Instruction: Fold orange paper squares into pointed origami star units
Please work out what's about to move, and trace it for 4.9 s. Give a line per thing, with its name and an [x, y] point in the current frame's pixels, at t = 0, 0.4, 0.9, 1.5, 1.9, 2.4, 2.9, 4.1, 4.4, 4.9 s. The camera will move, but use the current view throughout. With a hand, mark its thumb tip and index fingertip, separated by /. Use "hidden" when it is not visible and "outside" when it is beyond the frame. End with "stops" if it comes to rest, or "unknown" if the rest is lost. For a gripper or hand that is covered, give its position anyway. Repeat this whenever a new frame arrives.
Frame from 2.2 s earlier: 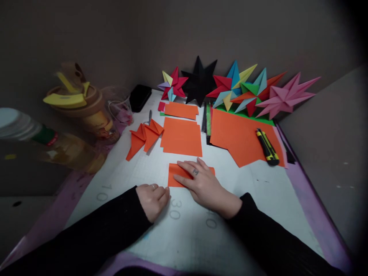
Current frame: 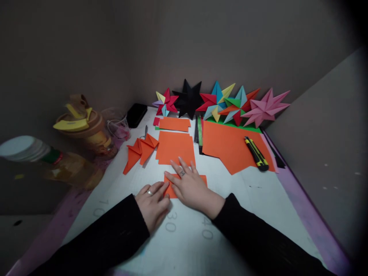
creased orange paper square: [185, 186] [186, 186] [181, 186] [184, 185] [183, 185] [185, 186] [184, 186] [186, 184] [186, 184] [186, 173]
left hand: [165, 205]/[168, 199] [164, 205]/[168, 199] [177, 184]/[177, 178] [175, 187]/[169, 173] [173, 191]/[162, 175] [176, 186]/[176, 173] [175, 191]/[170, 173] [177, 198]/[180, 177] [179, 199]/[180, 178] [172, 172]/[171, 169]
right hand: [173, 185]/[165, 173] [206, 185]/[201, 174] [191, 186]/[184, 179] [188, 187]/[188, 173] [198, 186]/[204, 176] [186, 190]/[180, 175] [187, 189]/[184, 173] [210, 206]/[197, 200] [209, 202]/[198, 195] [205, 201]/[197, 190]

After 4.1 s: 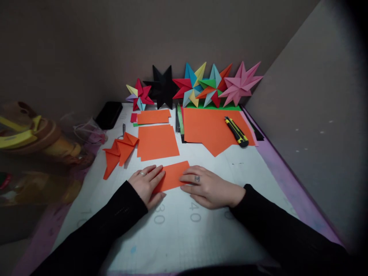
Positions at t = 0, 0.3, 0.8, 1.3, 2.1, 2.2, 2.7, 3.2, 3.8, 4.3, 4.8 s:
creased orange paper square: [170, 176] [169, 177] [166, 166] [174, 166] [178, 171] [174, 171] [171, 170] stops
left hand: [163, 192]/[164, 171] [165, 192]/[165, 171] [152, 169]/[153, 165] [156, 175]/[154, 156] [169, 198]/[177, 192] [169, 200]/[176, 193] [164, 191]/[172, 188] [168, 196]/[175, 193] [162, 189]/[178, 180] [166, 190]/[179, 182] [165, 189]/[176, 182]
right hand: [193, 193]/[181, 190] [192, 189]/[181, 185] [189, 189]/[178, 181] [190, 179]/[183, 181] [198, 187]/[188, 185] [198, 189]/[188, 188] [194, 178]/[186, 181] [188, 175]/[187, 180] [181, 168]/[182, 172] stops

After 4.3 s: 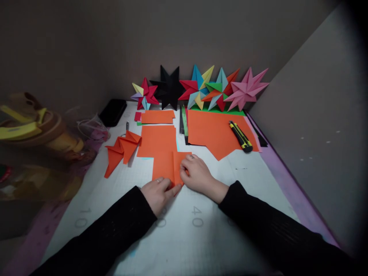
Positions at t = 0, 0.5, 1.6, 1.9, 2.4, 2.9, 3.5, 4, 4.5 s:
creased orange paper square: [174, 172] [173, 173] [173, 173] [174, 173] [173, 172] [174, 173] [174, 174] [174, 173] [184, 173]
left hand: [168, 192]/[182, 185] [167, 191]/[178, 184] [163, 191]/[176, 181] [164, 192]/[176, 182] [165, 191]/[176, 182] [166, 192]/[176, 182] [154, 173]/[159, 160] [156, 171]/[159, 165] [172, 191]/[178, 182]
right hand: [183, 169]/[185, 172] [183, 168]/[184, 172] [182, 168]/[183, 171] [187, 193]/[179, 188] [196, 176]/[195, 174] [185, 198]/[178, 193] [186, 191]/[177, 188] [186, 192]/[177, 188] unknown

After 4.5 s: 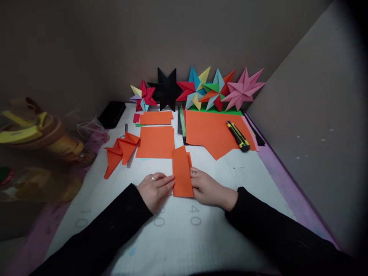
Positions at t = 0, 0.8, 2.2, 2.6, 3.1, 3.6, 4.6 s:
creased orange paper square: [182, 173] [183, 173] [182, 172] [184, 173] [183, 173] [176, 173] [167, 173]
left hand: [170, 191]/[176, 182] [168, 193]/[177, 185] [172, 197]/[177, 194] [173, 200]/[177, 199] [164, 187]/[175, 182] [165, 183]/[171, 184] [168, 212]/[174, 196]

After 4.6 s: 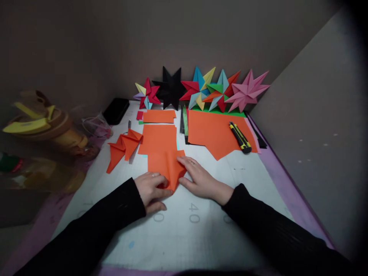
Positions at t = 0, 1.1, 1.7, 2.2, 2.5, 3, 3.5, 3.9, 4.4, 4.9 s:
creased orange paper square: [168, 170] [173, 171] [174, 167] [177, 167] stops
left hand: [167, 208]/[174, 193] [176, 193]/[173, 190] [170, 188]/[171, 182] [164, 184]/[167, 182] [167, 189]/[173, 188] [172, 194]/[177, 195] [171, 192]/[181, 184] [169, 191]/[181, 183] [173, 192]/[181, 184] [172, 190]/[180, 183]
right hand: [182, 179]/[176, 161] [179, 191]/[178, 193] [188, 186]/[182, 184] [191, 184]/[186, 183] [193, 191]/[190, 194] [185, 173]/[181, 173] [184, 169]/[181, 168] stops

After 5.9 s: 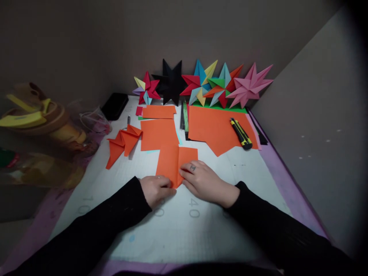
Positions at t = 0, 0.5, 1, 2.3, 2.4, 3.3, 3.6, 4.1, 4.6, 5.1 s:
left hand: [167, 192]/[175, 192] [174, 197]/[181, 183] [175, 198]/[181, 186] [171, 189]/[174, 187] [168, 188]/[176, 183] [174, 194]/[179, 191] [170, 193]/[176, 190] [164, 188]/[181, 179] [167, 191]/[181, 185] [167, 200]/[181, 186]
right hand: [184, 180]/[178, 175] [183, 179]/[178, 173] [185, 174]/[179, 164] [188, 168]/[182, 164] [187, 168]/[182, 164] [185, 167]/[182, 163] [186, 168]/[183, 163] [186, 168]/[182, 164] [186, 165]/[183, 159] [188, 171]/[181, 168]

